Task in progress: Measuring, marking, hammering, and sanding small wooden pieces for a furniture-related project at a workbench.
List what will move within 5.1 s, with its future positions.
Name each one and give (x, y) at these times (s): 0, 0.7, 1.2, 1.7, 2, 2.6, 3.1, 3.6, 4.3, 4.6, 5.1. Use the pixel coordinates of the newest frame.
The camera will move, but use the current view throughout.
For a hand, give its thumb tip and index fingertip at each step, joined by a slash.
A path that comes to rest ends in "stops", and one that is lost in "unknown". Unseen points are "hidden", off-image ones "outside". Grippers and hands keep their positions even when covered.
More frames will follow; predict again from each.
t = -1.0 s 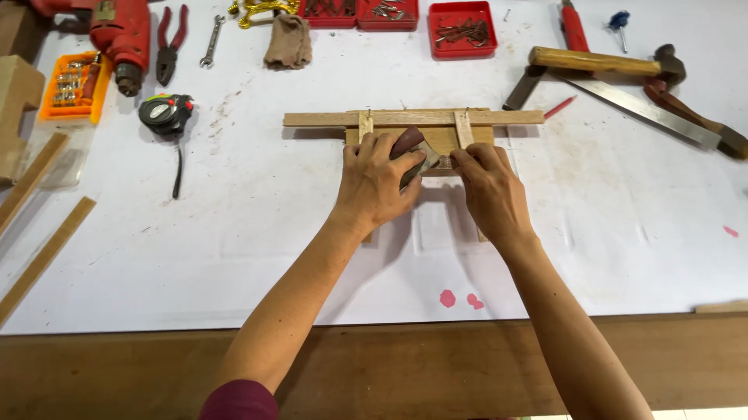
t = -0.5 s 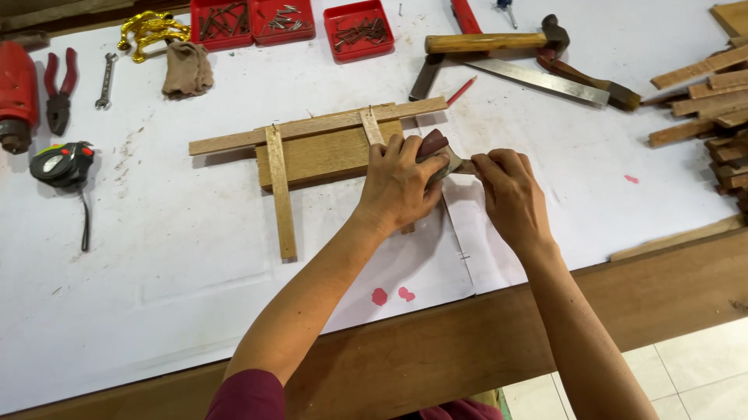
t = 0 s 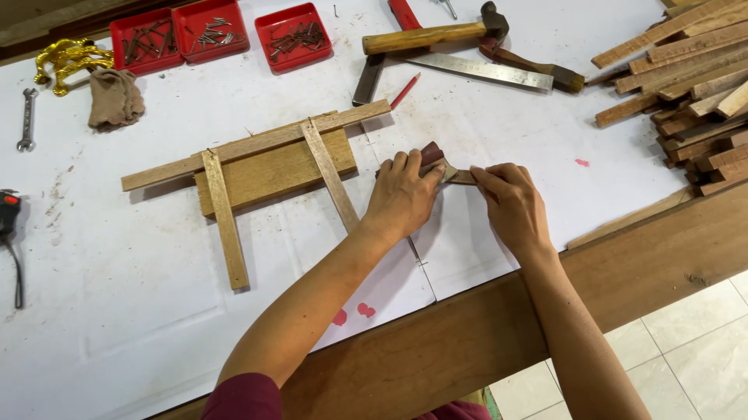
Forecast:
folded maroon sandpaper: (430, 163) (450, 169) (426, 166) (420, 168) (435, 167) (440, 167) (439, 166) (456, 166) (477, 171) (487, 174) (489, 168)
short wooden strip: (449, 176) (454, 172) (444, 172) (436, 172) (448, 171) (452, 170) (458, 168) (473, 170) (480, 175) stops
left hand: (435, 190)/(441, 170) (438, 184)/(457, 171) (420, 181)/(439, 171) (412, 185)/(434, 174) (429, 180)/(441, 173) (431, 182)/(448, 171) (407, 184)/(418, 152) (404, 170)/(407, 168) (427, 176)/(423, 183) (429, 174)/(429, 177) (432, 175)/(431, 181)
right hand: (479, 183)/(473, 170) (489, 178)/(482, 167) (491, 181)/(486, 169) (490, 180)/(481, 167) (490, 179)/(482, 166) (485, 180)/(484, 166) (422, 201)/(432, 153) (429, 191)/(442, 153) (444, 192)/(460, 156) (459, 195)/(475, 159) (458, 186)/(480, 155)

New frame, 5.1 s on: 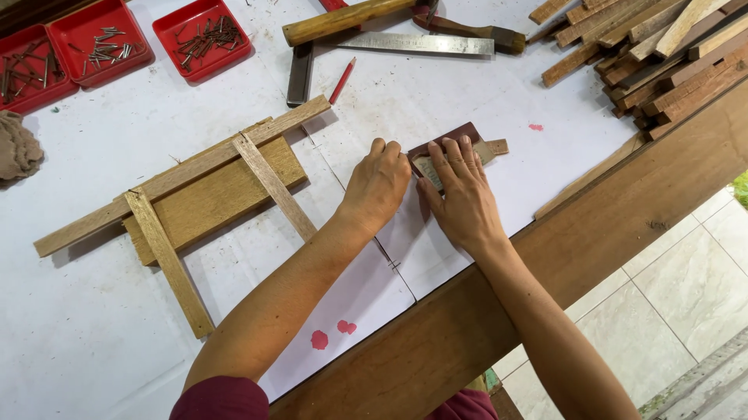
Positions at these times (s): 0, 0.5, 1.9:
folded maroon sandpaper: (446, 154) (452, 151) (482, 123)
left hand: (391, 170)/(390, 178) (393, 177)/(398, 163) (395, 162)/(401, 169)
right hand: (419, 179)/(436, 142) (425, 177)/(438, 140) (461, 152)/(462, 123)

